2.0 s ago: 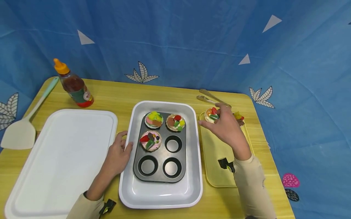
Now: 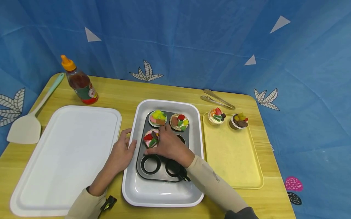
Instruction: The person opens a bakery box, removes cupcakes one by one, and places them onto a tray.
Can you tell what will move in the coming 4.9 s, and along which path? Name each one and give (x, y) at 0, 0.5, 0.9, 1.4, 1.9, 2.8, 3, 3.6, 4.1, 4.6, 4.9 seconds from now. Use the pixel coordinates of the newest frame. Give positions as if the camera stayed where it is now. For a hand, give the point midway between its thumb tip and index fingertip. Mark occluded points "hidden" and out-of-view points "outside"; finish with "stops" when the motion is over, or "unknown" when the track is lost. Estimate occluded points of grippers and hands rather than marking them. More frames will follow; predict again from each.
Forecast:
pink frosted strawberry cupcake: (152, 139) (152, 139) (152, 139) (153, 139) (153, 138) (154, 137) (154, 137) (165, 132) (191, 125) (217, 122) (221, 127)
right hand: (154, 138) (155, 138) (156, 138) (156, 138) (157, 138) (156, 137) (157, 137) (168, 131) (192, 126) (218, 122) (222, 127)

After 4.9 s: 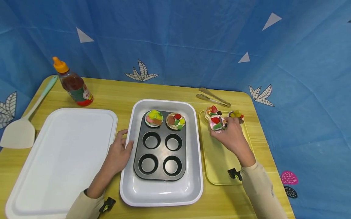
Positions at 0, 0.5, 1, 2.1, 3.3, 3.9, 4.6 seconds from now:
pink frosted strawberry cupcake: (217, 124) (215, 129) (215, 133) (215, 134) hidden (216, 135) (216, 135)
right hand: (218, 125) (216, 130) (216, 135) (216, 134) (198, 125) (179, 114) (171, 115)

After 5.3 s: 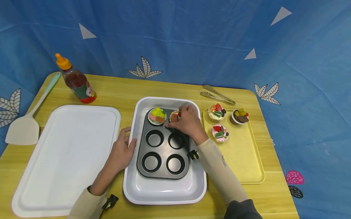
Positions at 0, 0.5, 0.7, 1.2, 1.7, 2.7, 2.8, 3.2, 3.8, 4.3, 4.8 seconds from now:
cream cupcake with brown, red, green and yellow toppings: (177, 117) (177, 117) (177, 118) (177, 117) (177, 116) (180, 115) (180, 115) (182, 113) (189, 112) (203, 112) (217, 112)
right hand: (174, 119) (176, 119) (176, 120) (177, 120) (177, 119) (179, 117) (179, 117) (181, 113) (188, 112) (201, 112) (215, 111)

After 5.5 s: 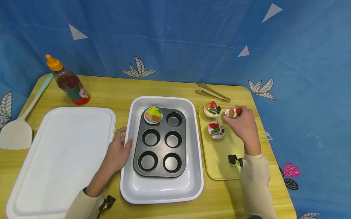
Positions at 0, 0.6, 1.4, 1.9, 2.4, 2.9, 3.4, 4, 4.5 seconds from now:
cream cupcake with brown, red, green and yellow toppings: (233, 113) (241, 121) (240, 128) (239, 130) stops
right hand: (231, 113) (240, 121) (239, 129) (238, 130) (236, 130) (236, 127) (241, 123) (224, 108) (198, 104)

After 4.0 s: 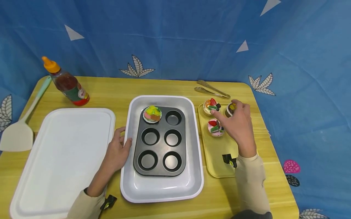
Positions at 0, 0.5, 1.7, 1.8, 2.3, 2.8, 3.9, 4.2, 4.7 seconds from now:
right hand: (224, 105) (197, 102) (155, 109) (153, 111) (152, 113) (150, 113) (152, 113) (152, 112) (155, 112)

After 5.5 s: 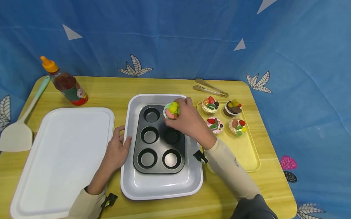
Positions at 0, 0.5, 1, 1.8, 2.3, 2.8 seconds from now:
cupcake with yellow, lime and pink toppings: (172, 111) (196, 111) (212, 128) (218, 141) (217, 143) (217, 144)
right hand: (171, 111) (194, 111) (210, 126) (217, 138) (217, 141) (217, 142)

